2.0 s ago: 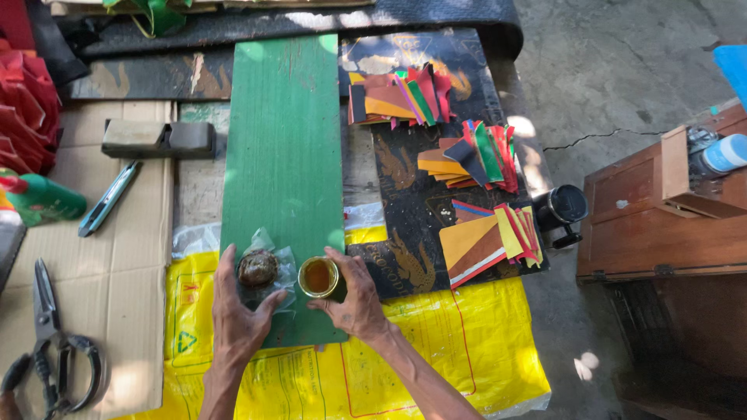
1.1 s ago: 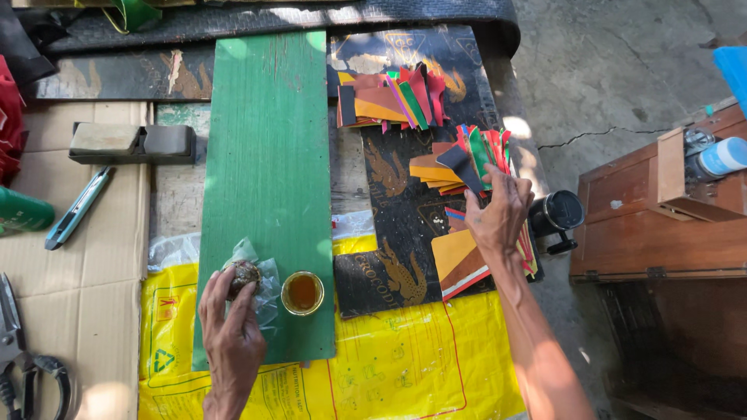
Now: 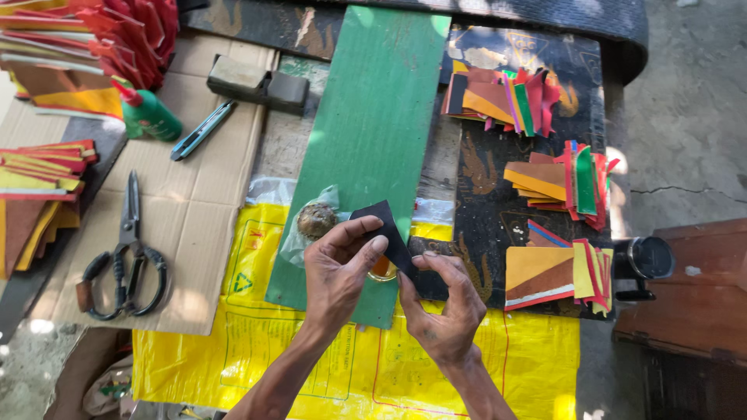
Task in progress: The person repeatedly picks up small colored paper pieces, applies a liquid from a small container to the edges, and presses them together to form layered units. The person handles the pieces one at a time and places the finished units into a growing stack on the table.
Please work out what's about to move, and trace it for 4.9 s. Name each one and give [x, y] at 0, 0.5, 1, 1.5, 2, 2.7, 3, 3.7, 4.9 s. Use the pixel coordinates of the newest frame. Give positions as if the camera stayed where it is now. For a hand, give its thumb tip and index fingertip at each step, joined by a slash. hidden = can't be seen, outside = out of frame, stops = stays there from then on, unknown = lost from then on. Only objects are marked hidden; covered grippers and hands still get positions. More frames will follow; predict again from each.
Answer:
small glass jar of amber liquid: [382, 267] [382, 255] [441, 251] stops
black paper piece: [386, 237] [324, 247] [342, 250] [367, 249] [368, 252] [380, 253] [388, 259] [414, 270] [408, 253]
left hand: [382, 239]/[379, 222] [329, 248]/[327, 232] [347, 252]/[345, 237] [371, 253]/[366, 225] [374, 256]/[371, 230] [385, 264]/[380, 229] [392, 274]/[389, 233] [417, 291]/[416, 242] [412, 276]/[404, 224]
right hand: [399, 274]/[428, 250] [370, 293]/[390, 232] [423, 268]/[450, 210] [464, 277]/[437, 247] [470, 282]/[448, 265] [468, 274]/[451, 261] [467, 270]/[453, 266] [437, 277]/[437, 236] [425, 308]/[426, 271]

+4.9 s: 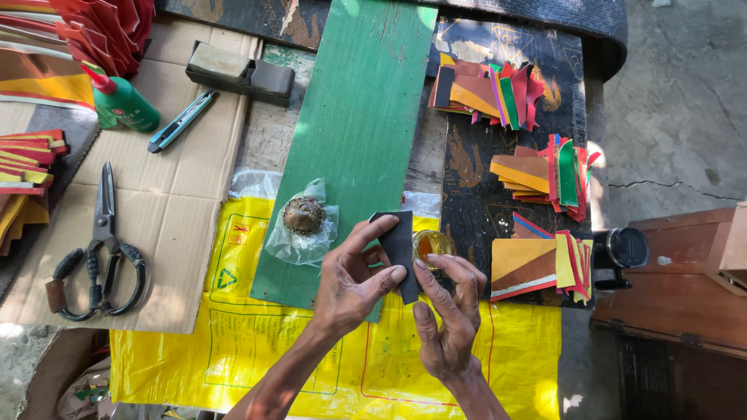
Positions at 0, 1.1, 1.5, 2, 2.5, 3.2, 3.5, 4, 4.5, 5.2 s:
black paper piece: [399, 250] [405, 260] [411, 271] [412, 264] [425, 260] [526, 261] [547, 256] [550, 250] [548, 256] [548, 256]
left hand: [404, 273]/[394, 220] [400, 282]/[401, 228] [409, 294]/[411, 237] [417, 287]/[417, 232] [433, 282]/[429, 227] [539, 271]/[546, 237] [554, 267]/[557, 234] [561, 258]/[564, 226] [553, 194]/[556, 174] [555, 204]/[560, 183]
right hand: [418, 304]/[417, 267] [431, 304]/[424, 251] [445, 290]/[441, 236] [442, 303]/[435, 252] [458, 306]/[452, 254] [679, 329]/[702, 310] [597, 294]/[635, 273] [578, 273]/[609, 243] [582, 275]/[608, 241] [587, 226]/[616, 190]

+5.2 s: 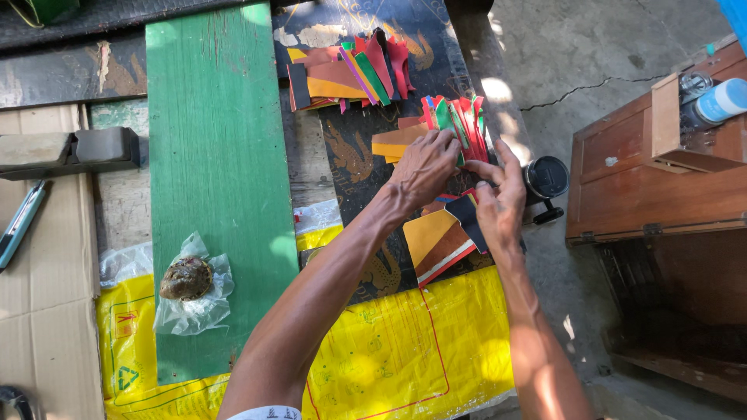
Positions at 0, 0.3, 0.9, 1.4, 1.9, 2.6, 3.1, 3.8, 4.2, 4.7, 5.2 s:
brown and yellow patchwork piece with red and white stripe: [421, 139] [422, 142] [328, 98] [231, 241] [219, 289] [258, 333] [276, 343] [262, 324] [262, 312] [273, 331] [287, 333]
left hand: [454, 171]/[451, 149] [452, 160]/[444, 158] [298, 88]/[309, 87] [187, 205]/[186, 190] [207, 286]/[185, 236] [255, 326]/[260, 301] [281, 336]/[295, 294] [265, 308]/[271, 281] [262, 297]/[265, 272] [277, 316]/[285, 283] [299, 320]/[306, 291]
right hand: [484, 187]/[500, 142] [486, 177]/[506, 130] [477, 172]/[478, 124] [355, 292]/[319, 276] [348, 296]/[324, 291] [326, 299]/[303, 294] [302, 318]/[287, 278] [299, 351]/[285, 311] [299, 356]/[299, 320] [293, 361]/[286, 293] [306, 346]/[295, 277]

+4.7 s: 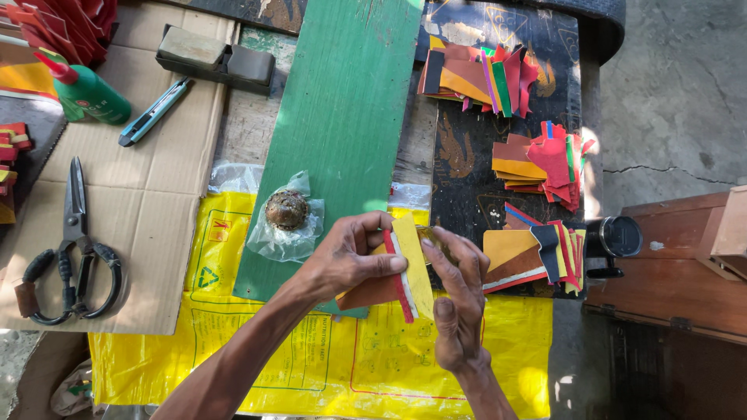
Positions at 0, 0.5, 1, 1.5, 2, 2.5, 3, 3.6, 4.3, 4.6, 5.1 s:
brown and yellow patchwork piece with red and white stripe: [391, 275] [403, 281] [488, 236] [527, 259] [525, 256] stops
red notched paper piece: [550, 157] [550, 157] [550, 157] [550, 157] [550, 157] [550, 157] [550, 157] [551, 158] [548, 152] [553, 133] [411, 179]
left hand: [402, 263]/[408, 237] [420, 273]/[425, 250] [497, 226]/[496, 204] [546, 241]/[541, 232] [538, 240]/[532, 230] [533, 229]/[531, 214] [507, 167]/[514, 158] [519, 188]/[549, 165] [549, 182]/[546, 172] [541, 129]/[545, 124] [380, 176]/[382, 170]
right hand: [441, 302]/[426, 243] [457, 292]/[437, 232] [575, 327]/[537, 277] [598, 295]/[628, 273] [582, 291]/[604, 264] [569, 282]/[602, 245] [597, 243]/[623, 217] [587, 191]/[615, 155] [582, 200]/[604, 166] [584, 201]/[602, 163] [454, 280]/[430, 262]

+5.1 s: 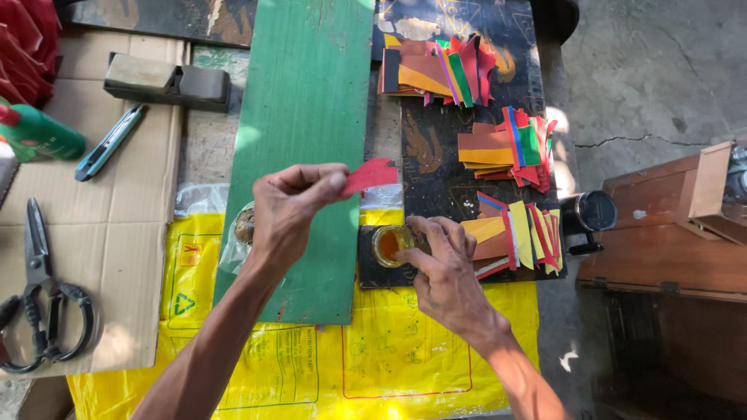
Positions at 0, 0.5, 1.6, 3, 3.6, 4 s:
red notched paper piece: [369, 176] [300, 240] [364, 274] [374, 276] [392, 248] [462, 187]
left hand: [336, 177]/[339, 171] [290, 255]/[293, 232] [363, 292]/[370, 248] [372, 293]/[379, 248] [401, 271]/[399, 229] [458, 197]/[466, 174]
right hand: [423, 271]/[398, 256] [412, 271]/[394, 259] [382, 284]/[382, 241] [404, 295]/[396, 242] [428, 314]/[416, 262] [618, 306]/[621, 264]

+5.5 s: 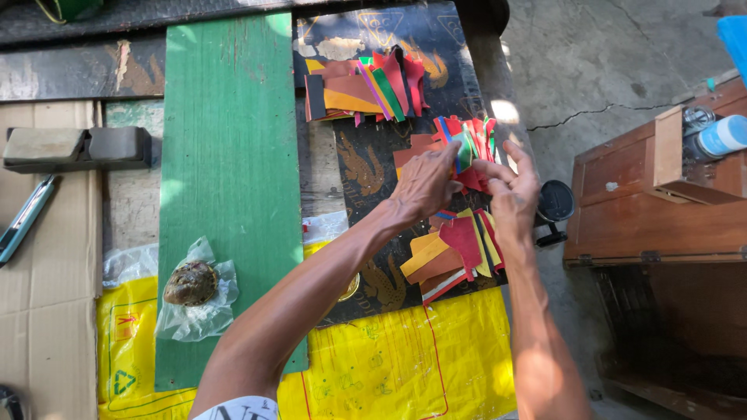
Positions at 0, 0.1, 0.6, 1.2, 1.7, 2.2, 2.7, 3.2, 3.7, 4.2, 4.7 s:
brown and yellow patchwork piece with red and blue stripe: [441, 149] [440, 148] [429, 127] [231, 285] [235, 323] [245, 335] [254, 341] [263, 344] [272, 353] [286, 360] [278, 350]
left hand: [456, 187]/[456, 148] [462, 183]/[457, 154] [426, 136]/[424, 138] [206, 255]/[203, 235] [232, 318]/[226, 291] [244, 323]/[241, 306] [253, 329]/[251, 312] [262, 331]/[261, 311] [270, 343]/[274, 316] [285, 350]/[290, 321] [279, 338]/[282, 310]
right hand: [492, 180]/[508, 141] [491, 182]/[507, 140] [476, 196]/[488, 141] [362, 304]/[325, 287] [361, 304]/[337, 297] [360, 300]/[335, 295] [361, 299]/[328, 291] [366, 304]/[340, 301] [351, 314]/[331, 306] [316, 334]/[296, 303] [321, 358]/[300, 323]

